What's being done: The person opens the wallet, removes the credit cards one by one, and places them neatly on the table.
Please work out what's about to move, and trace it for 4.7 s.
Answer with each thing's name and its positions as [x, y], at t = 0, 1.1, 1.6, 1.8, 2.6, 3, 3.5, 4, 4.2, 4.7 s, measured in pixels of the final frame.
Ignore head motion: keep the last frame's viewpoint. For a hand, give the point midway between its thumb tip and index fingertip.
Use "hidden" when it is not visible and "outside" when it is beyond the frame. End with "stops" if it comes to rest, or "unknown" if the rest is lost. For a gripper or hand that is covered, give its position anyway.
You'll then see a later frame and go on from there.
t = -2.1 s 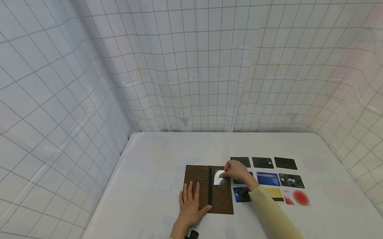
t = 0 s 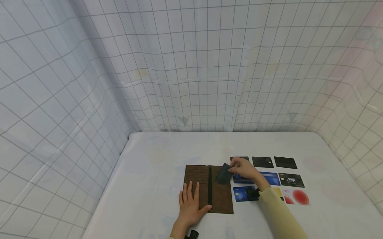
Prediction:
dark gray credit card: [224, 174] [227, 172] [229, 172] [230, 172] [244, 193] [249, 206] [250, 209] [250, 211] stops
right hand: [223, 169] [227, 167] [230, 167] [232, 167] [248, 190] [253, 204] [255, 208] [255, 213] stops

